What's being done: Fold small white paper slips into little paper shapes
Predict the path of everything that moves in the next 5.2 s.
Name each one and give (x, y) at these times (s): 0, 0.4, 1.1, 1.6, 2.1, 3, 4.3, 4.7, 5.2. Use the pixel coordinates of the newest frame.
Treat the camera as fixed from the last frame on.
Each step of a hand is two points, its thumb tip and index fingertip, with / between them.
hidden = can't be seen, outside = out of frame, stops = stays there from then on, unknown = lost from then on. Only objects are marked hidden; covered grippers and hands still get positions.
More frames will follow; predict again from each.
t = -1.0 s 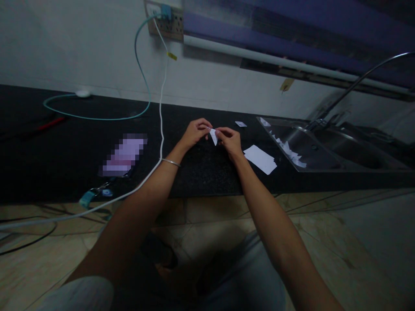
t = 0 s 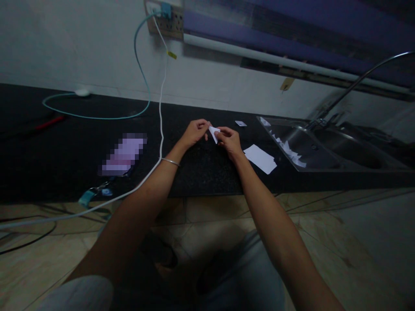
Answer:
left hand: (212, 124)/(211, 130) (210, 128)/(211, 126) (214, 126)/(210, 125) (215, 130)/(214, 131) (216, 130)/(212, 136) (216, 123)/(215, 141) (215, 125)/(214, 137) (218, 128)/(214, 139) (217, 135)/(211, 140)
right hand: (215, 132)/(216, 130) (215, 131)/(219, 129) (207, 136)/(209, 138) (214, 130)/(213, 132) (213, 131)/(211, 135) (217, 131)/(215, 133) (216, 130)/(216, 132) (215, 130)/(215, 133) (218, 127)/(218, 129)

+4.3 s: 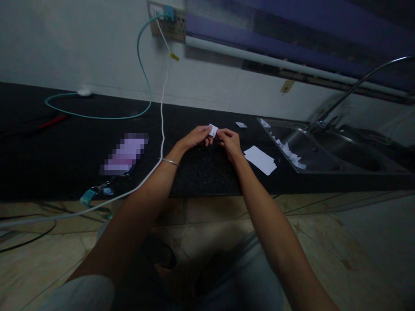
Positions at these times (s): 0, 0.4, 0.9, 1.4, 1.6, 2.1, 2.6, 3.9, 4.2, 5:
left hand: (216, 126)/(214, 138) (219, 129)/(214, 140) (217, 136)/(212, 141) (213, 130)/(214, 121) (215, 131)/(215, 126) (213, 129)/(212, 129) (213, 129)/(213, 129) (215, 129)/(213, 129) (214, 130)/(212, 119) (215, 131)/(212, 135)
right hand: (217, 131)/(216, 133) (215, 131)/(215, 133) (218, 128)/(218, 130) (222, 128)/(222, 127) (220, 129)/(220, 128) (216, 130)/(217, 128) (217, 129)/(217, 130) (220, 126)/(219, 130) (219, 127)/(221, 126) (216, 129)/(216, 130)

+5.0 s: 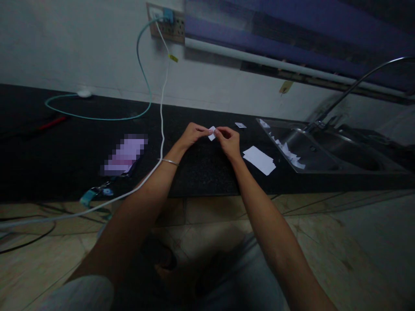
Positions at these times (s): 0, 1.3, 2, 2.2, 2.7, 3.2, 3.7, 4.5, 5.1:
left hand: (215, 132)/(211, 136) (213, 130)/(212, 131) (214, 130)/(214, 127) (213, 129)/(213, 127) (215, 131)/(215, 128) (213, 129)/(214, 129) (218, 127)/(217, 137) (216, 124)/(211, 140) (215, 126)/(210, 140)

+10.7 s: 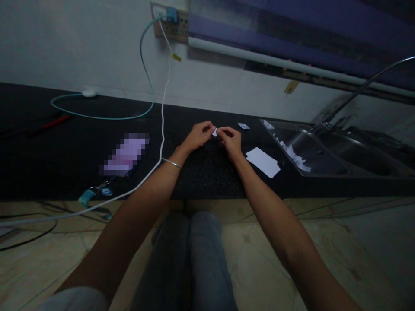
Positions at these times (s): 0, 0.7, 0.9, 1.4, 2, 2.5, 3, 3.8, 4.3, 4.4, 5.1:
small folded white paper: (215, 132) (219, 127) (218, 125) (213, 124) (212, 124) (214, 127) (214, 130) (215, 135) (220, 133) (221, 133) (216, 136)
left hand: (216, 128)/(213, 134) (217, 122)/(216, 128) (216, 120)/(216, 126) (209, 113)/(210, 118) (211, 117)/(215, 127) (213, 120)/(215, 131) (215, 122)/(215, 137) (221, 128)/(218, 138) (225, 134)/(221, 145) (226, 136)/(220, 146) (221, 126)/(217, 138)
right hand: (217, 129)/(217, 132) (222, 125)/(220, 126) (223, 124)/(221, 124) (216, 126)/(217, 130) (213, 129)/(213, 133) (216, 127)/(214, 129) (214, 129)/(212, 132) (216, 125)/(216, 133) (223, 122)/(222, 131) (223, 122)/(222, 132) (218, 126)/(219, 128)

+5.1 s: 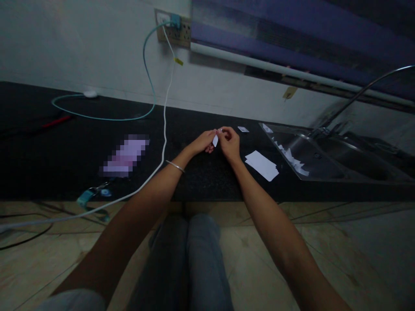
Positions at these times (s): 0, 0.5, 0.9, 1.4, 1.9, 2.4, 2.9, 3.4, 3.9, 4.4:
small folded white paper: (216, 139) (213, 135) (210, 137) (213, 137) (216, 136) (233, 123) (236, 125) (239, 128) (241, 130) (241, 130)
left hand: (221, 129)/(217, 140) (218, 129)/(214, 135) (214, 121)/(216, 140) (214, 123)/(220, 140) (216, 127)/(223, 135) (211, 123)/(219, 133) (217, 129)/(221, 139) (216, 128)/(220, 137) (217, 130)/(220, 140) (218, 132)/(220, 141)
right hand: (218, 129)/(219, 131) (214, 135)/(216, 134) (212, 139)/(212, 140) (214, 139)/(213, 138) (214, 139)/(215, 143) (231, 128)/(229, 126) (246, 134)/(245, 136) (247, 133)/(243, 133) (256, 163)/(255, 156) (258, 163)/(261, 149)

